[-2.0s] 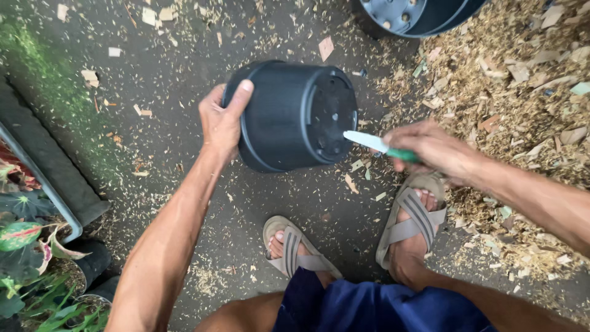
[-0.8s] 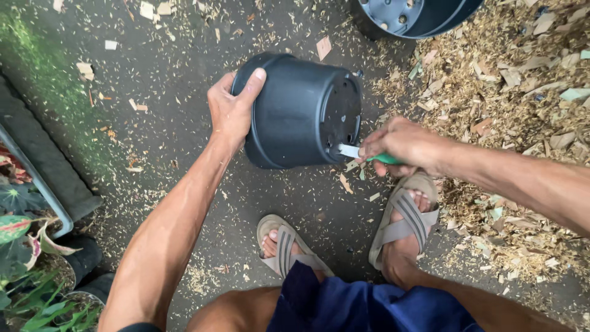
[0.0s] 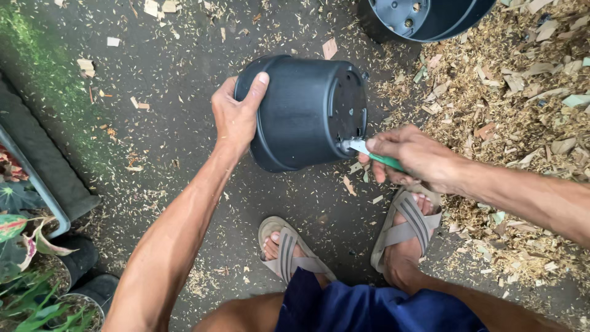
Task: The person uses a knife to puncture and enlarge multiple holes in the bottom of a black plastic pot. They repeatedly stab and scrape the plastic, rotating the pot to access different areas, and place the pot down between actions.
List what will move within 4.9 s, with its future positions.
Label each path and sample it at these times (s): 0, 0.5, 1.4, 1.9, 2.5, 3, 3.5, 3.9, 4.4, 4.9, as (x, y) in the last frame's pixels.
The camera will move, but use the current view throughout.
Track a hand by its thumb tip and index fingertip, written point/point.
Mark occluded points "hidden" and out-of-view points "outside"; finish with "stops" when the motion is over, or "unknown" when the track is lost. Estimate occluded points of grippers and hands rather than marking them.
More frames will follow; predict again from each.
black plastic pot: (301, 113) (300, 112) (310, 113) (315, 115) (293, 110) (296, 112) (294, 113) (296, 113) (305, 117) (307, 115)
green-handled knife: (373, 153) (402, 143) (380, 152) (382, 151) (386, 122) (376, 101) (360, 109) (358, 112) (368, 136) (360, 136)
left hand: (265, 77)/(260, 82) (257, 77)/(257, 85) (278, 79)/(273, 83) (286, 78)/(276, 83) (244, 77)/(250, 87) (246, 78)/(252, 86) (243, 78)/(251, 87) (250, 78)/(257, 88) (269, 79)/(267, 87) (272, 73)/(268, 79)
right hand: (376, 144)/(366, 163) (421, 149)/(408, 131) (402, 147)/(368, 132) (384, 149)/(380, 135) (367, 142)/(373, 125) (360, 136)/(359, 132) (364, 129)/(360, 98) (380, 126)/(345, 111) (368, 136)/(358, 129) (386, 135)/(370, 120)

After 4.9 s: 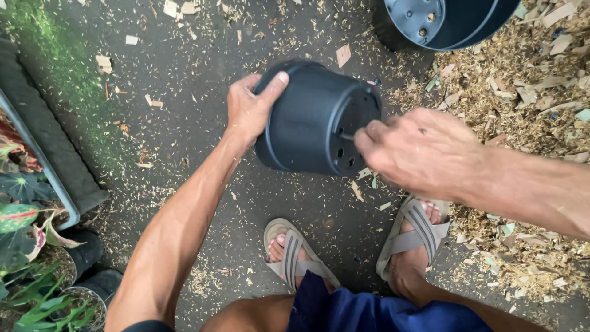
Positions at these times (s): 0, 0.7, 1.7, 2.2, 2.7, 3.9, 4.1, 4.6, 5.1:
green-handled knife: (369, 141) (373, 144) (396, 117) (399, 113) (390, 116) (421, 93) (355, 103) (375, 95) (440, 104)
left hand: (284, 77)/(279, 82) (293, 83)/(282, 90) (275, 84)/(273, 93) (279, 83)/(276, 93) (296, 81)/(287, 88) (279, 84)/(278, 95) (280, 84)/(278, 95) (280, 85)/(278, 96) (266, 88)/(269, 97)
right hand: (394, 140)/(378, 126) (389, 142)/(381, 124) (423, 130)/(391, 111) (420, 136)/(387, 108) (421, 119)/(401, 103) (399, 116)/(408, 111) (352, 125)/(356, 102) (360, 120)/(360, 124) (452, 118)/(438, 88)

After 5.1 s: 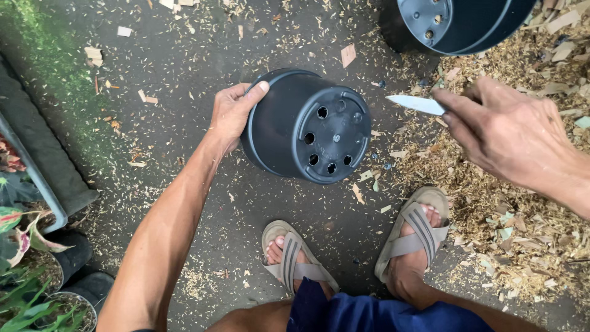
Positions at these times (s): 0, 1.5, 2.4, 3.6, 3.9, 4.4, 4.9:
black plastic pot: (306, 125) (327, 117) (312, 122) (326, 120) (316, 122) stops
green-handled knife: (441, 109) (401, 110) (406, 114) (411, 125) (458, 95) (373, 130) (389, 102)
left hand: (264, 86)/(267, 95) (294, 69)/(283, 82) (272, 77)/(271, 91) (294, 71)/(281, 85) (277, 74)/(268, 88) (272, 73)/(270, 89) (280, 73)/(274, 85)
right hand: (452, 122)/(439, 92) (412, 129)/(409, 117) (419, 123)/(414, 104) (406, 144)/(407, 130) (449, 106)/(456, 109) (374, 128)/(372, 115) (382, 129)/(379, 121)

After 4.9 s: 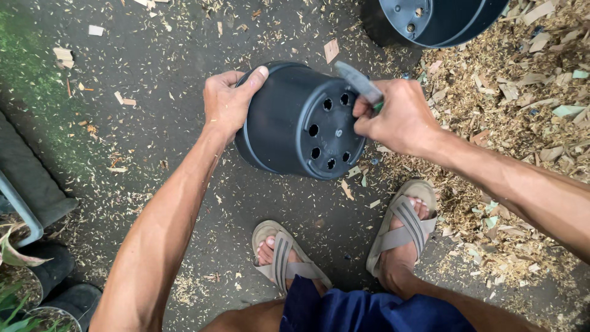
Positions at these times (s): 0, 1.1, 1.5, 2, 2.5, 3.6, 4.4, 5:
black plastic pot: (301, 120) (299, 117) (301, 117) (304, 114) (317, 116) (294, 119) (377, 71) outside
green-handled knife: (373, 97) (391, 128) (405, 126) (379, 121) (401, 130) (375, 112) (560, 93) outside
left hand: (263, 72)/(258, 85) (257, 69)/(255, 86) (263, 66)/(257, 85) (259, 64)/(256, 84) (280, 64)/(268, 82) (252, 74)/(252, 93) (417, 184)/(402, 184) outside
right hand: (368, 124)/(364, 116) (420, 138)/(385, 122) (411, 150)/(386, 127) (392, 140)/(377, 112) (413, 122)/(393, 112) (366, 118)/(363, 110) (544, 96)/(499, 66) outside/(541, 5)

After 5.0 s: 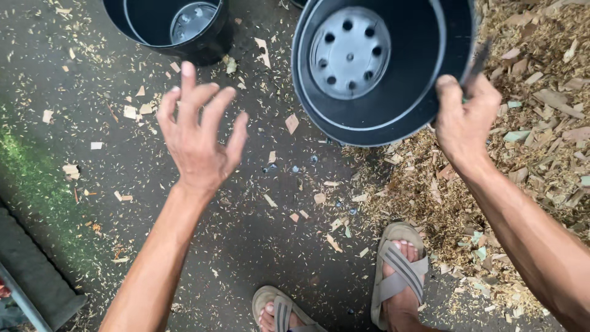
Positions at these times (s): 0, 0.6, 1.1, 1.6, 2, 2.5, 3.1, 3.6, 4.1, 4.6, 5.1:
black plastic pot: (383, 60) (378, 83) stops
black plastic pot: (168, 20) (175, 16) (171, 18) (169, 26) (252, 165) (244, 203) (257, 204) (260, 202) (253, 207) (264, 206) (249, 203)
green-handled knife: (474, 74) (466, 108) (462, 119) (488, 117) (449, 144) (333, 214) (328, 226) (329, 226) (330, 231) (347, 227) (341, 201)
left hand: (244, 113)/(231, 91) (221, 41)/(217, 33) (209, 28)/(208, 23) (97, 10)/outside (197, 170)/(220, 158) (204, 176)/(213, 176) (226, 167)/(228, 163) (234, 161)/(231, 163) (223, 169)/(224, 168) (235, 167)/(235, 164) (215, 168)/(219, 168)
right hand: (449, 78)/(437, 86) (457, 99)/(459, 81) (444, 106)/(450, 91) (468, 109)/(473, 88) (442, 154)/(436, 121) (362, 218)/(329, 211) (340, 232)/(325, 220) (344, 226)/(341, 217) (332, 226)/(321, 219) (338, 220)/(342, 225) (361, 206)/(337, 193)

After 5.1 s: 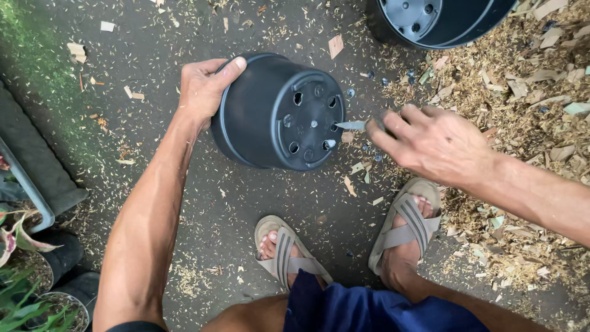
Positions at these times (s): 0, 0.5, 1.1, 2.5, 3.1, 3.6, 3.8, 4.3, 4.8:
black plastic pot: (278, 112) (288, 117) (294, 115) (285, 117) (305, 117) (298, 119) (301, 119) (298, 118) (303, 118)
green-handled knife: (380, 126) (361, 146) (365, 143) (376, 111) (383, 124) (374, 122) (378, 122) (376, 118) hidden
left hand: (242, 64)/(243, 69) (260, 67)/(255, 66) (262, 63)/(256, 68) (254, 65)/(251, 70) (280, 65)/(269, 69) (274, 67)/(263, 73) (279, 67)/(267, 70) (277, 66)/(267, 70) (288, 62)/(274, 72)
right hand: (401, 135)/(377, 117) (363, 147)/(362, 138) (374, 149)/(379, 146) (393, 117)/(385, 108) (383, 136)/(380, 133) (386, 132)/(391, 123) (383, 129)/(393, 129) (383, 126)/(384, 140) (385, 135)/(387, 107)

